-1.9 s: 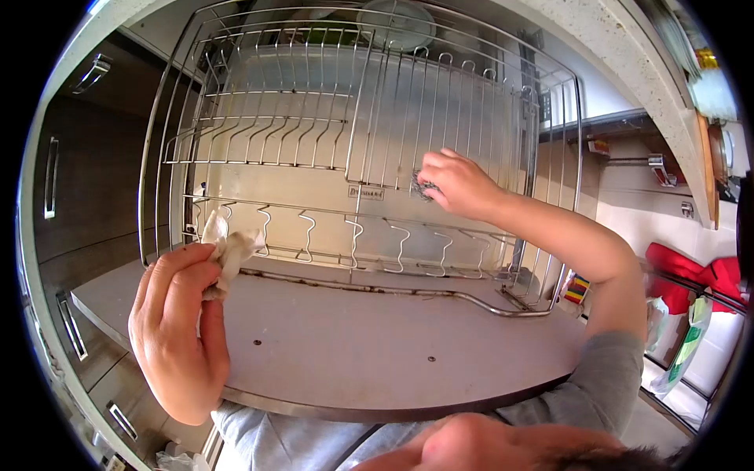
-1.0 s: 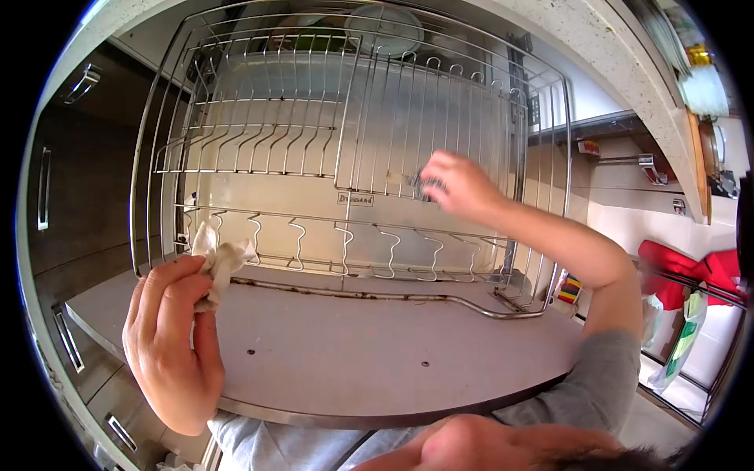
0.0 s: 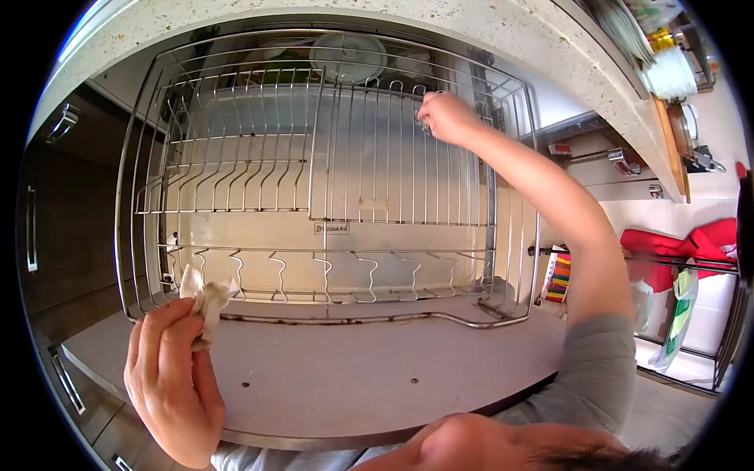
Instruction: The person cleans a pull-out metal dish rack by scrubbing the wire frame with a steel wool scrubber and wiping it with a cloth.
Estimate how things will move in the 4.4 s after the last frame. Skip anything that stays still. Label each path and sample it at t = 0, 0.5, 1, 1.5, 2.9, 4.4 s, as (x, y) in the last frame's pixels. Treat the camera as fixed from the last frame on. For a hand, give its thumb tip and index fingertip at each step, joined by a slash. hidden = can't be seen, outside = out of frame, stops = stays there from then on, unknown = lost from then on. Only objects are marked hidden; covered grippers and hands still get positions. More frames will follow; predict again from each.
steel wool scrubber: (423, 121) (410, 96) (411, 101) (406, 99) (475, 145) hidden
crumpled off-white cloth: (207, 300) (207, 302) (206, 301) (205, 301) (218, 299) (179, 294)
left hand: (189, 356)/(188, 330) (197, 356)/(192, 329) (189, 355)/(189, 330) (196, 353)/(189, 328) (190, 347)/(201, 318) (150, 326)/(138, 304)
right hand: (432, 121)/(425, 122) (410, 99)/(409, 92) (414, 108)/(410, 104) (406, 98)/(404, 94) (470, 148)/(465, 136) (465, 119)/(467, 116)

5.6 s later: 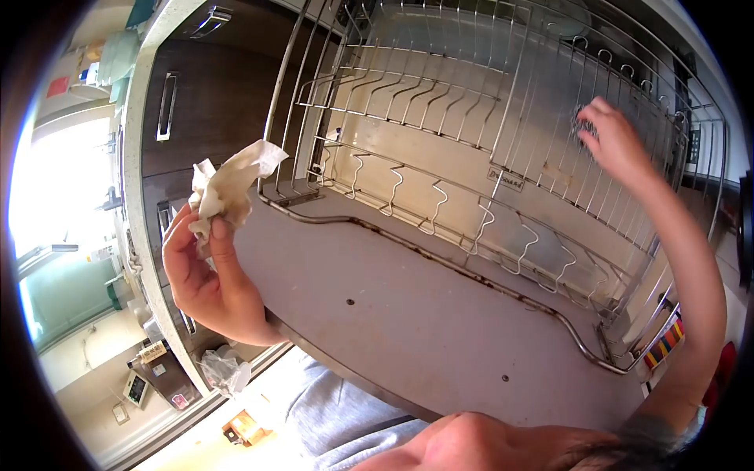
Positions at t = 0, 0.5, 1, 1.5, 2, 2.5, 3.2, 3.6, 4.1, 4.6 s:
steel wool scrubber: (582, 124) (548, 134) (539, 130) (542, 57) hidden hidden (543, 44) (508, 162) (616, 88) (636, 92)
crumpled off-white cloth: (229, 191) (230, 188) (238, 188) (244, 188) (250, 192) (246, 196) (248, 194) (247, 193) (247, 191) (253, 194)
left hand: (214, 221)/(197, 214) (214, 227)/(194, 212) (216, 226)/(203, 210) (221, 226)/(209, 206) (227, 225)/(217, 207) (228, 225)/(217, 207) (226, 232)/(215, 215) stops
right hand: (584, 131)/(586, 121) (546, 141)/(545, 126) (546, 137)/(542, 124) (539, 68)/(544, 58) (521, 123)/(522, 113) (530, 96)/(533, 93) (542, 43)/(547, 39) (518, 154)/(525, 153) (617, 80)/(617, 76) (639, 96)/(642, 105)

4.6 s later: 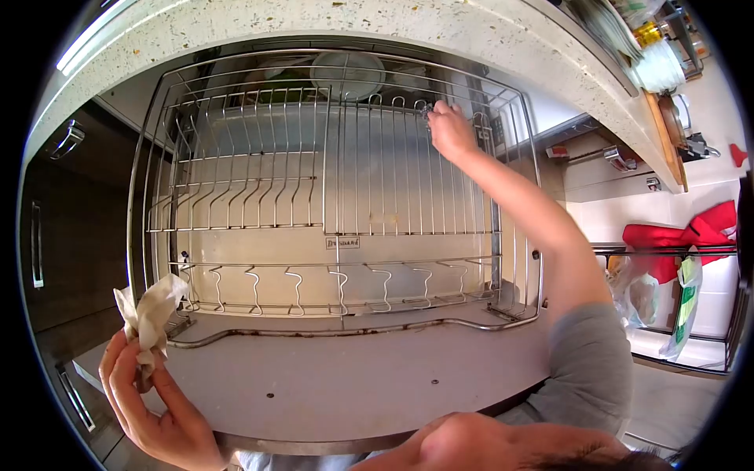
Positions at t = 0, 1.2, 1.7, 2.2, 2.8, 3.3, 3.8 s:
steel wool scrubber: (430, 118) (439, 127) (432, 114) (437, 139) (433, 119) (429, 129) (422, 113)
right hand: (433, 120)/(438, 126) (438, 124)/(438, 123) (431, 126)/(433, 125) (436, 138)/(436, 136) (433, 125)/(435, 124) (425, 128)/(425, 123) (424, 122)/(424, 124)

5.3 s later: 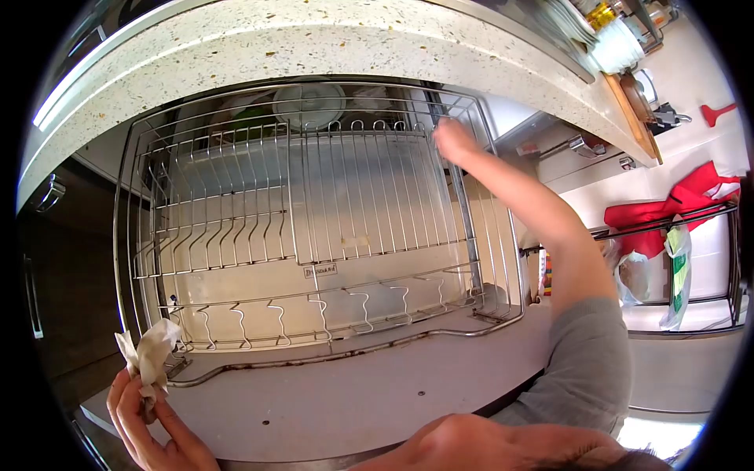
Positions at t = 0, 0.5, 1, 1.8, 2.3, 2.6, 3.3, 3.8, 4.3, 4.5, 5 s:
steel wool scrubber: hidden (428, 130) (427, 129) (431, 152) (428, 142) (425, 137) (414, 133) (401, 140) (393, 140) (405, 218) (399, 196)
crumpled off-white cloth: (148, 356) (148, 358) (148, 358) (149, 357) (148, 357) (146, 360) (144, 359) (143, 358) (139, 364) (136, 366) (144, 361)
right hand: (440, 135)/(441, 136) (427, 140)/(431, 141) (423, 133)/(428, 126) (436, 152)/(437, 151) (427, 136)/(426, 137) (426, 136)/(426, 137) (418, 130)/(418, 130) (402, 137)/(403, 135) (390, 135)/(393, 130) (407, 218)/(409, 214) (400, 202)/(401, 195)

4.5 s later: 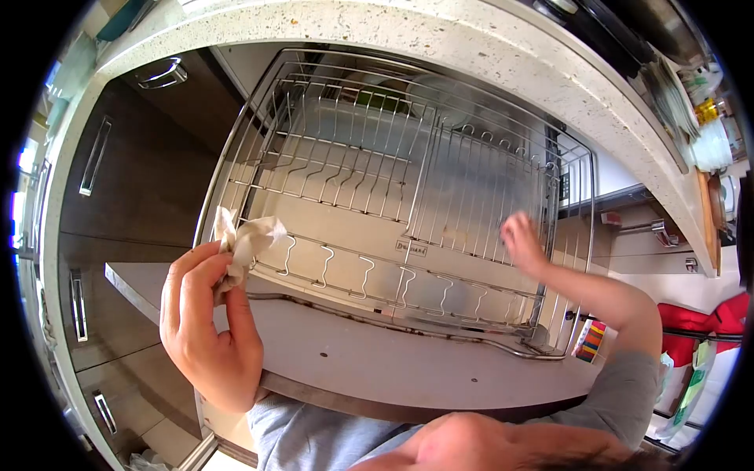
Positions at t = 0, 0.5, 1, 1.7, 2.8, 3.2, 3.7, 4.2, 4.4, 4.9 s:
steel wool scrubber: (503, 233) (504, 212) (484, 206) (477, 220) (470, 237) (472, 236) (441, 228) (459, 232) (478, 222) (457, 191)
left hand: (225, 284)/(223, 262) (229, 282)/(228, 257) (230, 281)/(223, 257) (225, 277)/(218, 254) (219, 282)/(214, 254) stops
right hand: (505, 234)/(508, 231) (503, 218)/(506, 213) (486, 210)/(485, 205) (476, 225)/(480, 221) (479, 244)/(478, 240) (479, 240)/(477, 237) (450, 236)/(451, 232) (468, 234)/(468, 230) (474, 219)/(474, 208) (450, 188)/(450, 186)

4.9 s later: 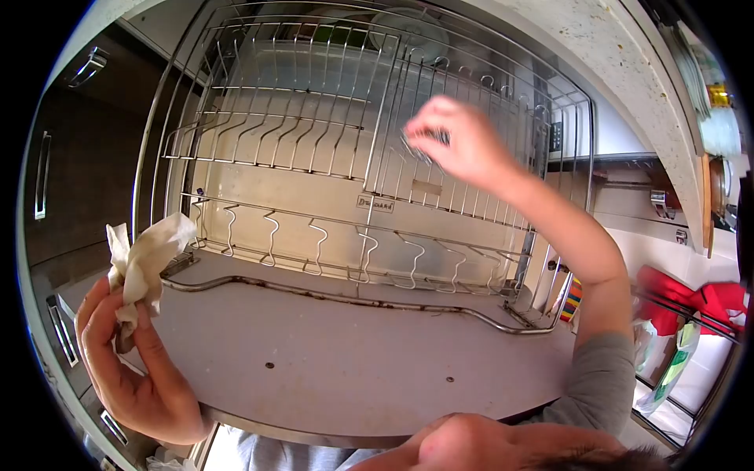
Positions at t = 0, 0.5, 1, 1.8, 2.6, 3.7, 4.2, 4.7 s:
steel wool scrubber: (425, 141) (415, 191) (417, 187) (420, 181) (456, 197) (403, 234) (436, 232) (399, 158)
left hand: (127, 317)/(109, 292) (130, 318)/(113, 292) (129, 318)/(112, 292) (125, 321)/(107, 293) (121, 319)/(109, 292) (128, 307)/(114, 284) (134, 300)/(120, 285) (126, 300)/(116, 285)
right hand: (416, 138)/(417, 135) (422, 179)/(423, 178) (421, 181)/(424, 182) (425, 175)/(426, 174) (459, 193)/(461, 190) (409, 227)/(411, 233) (427, 226)/(427, 225) (408, 164)/(406, 159)

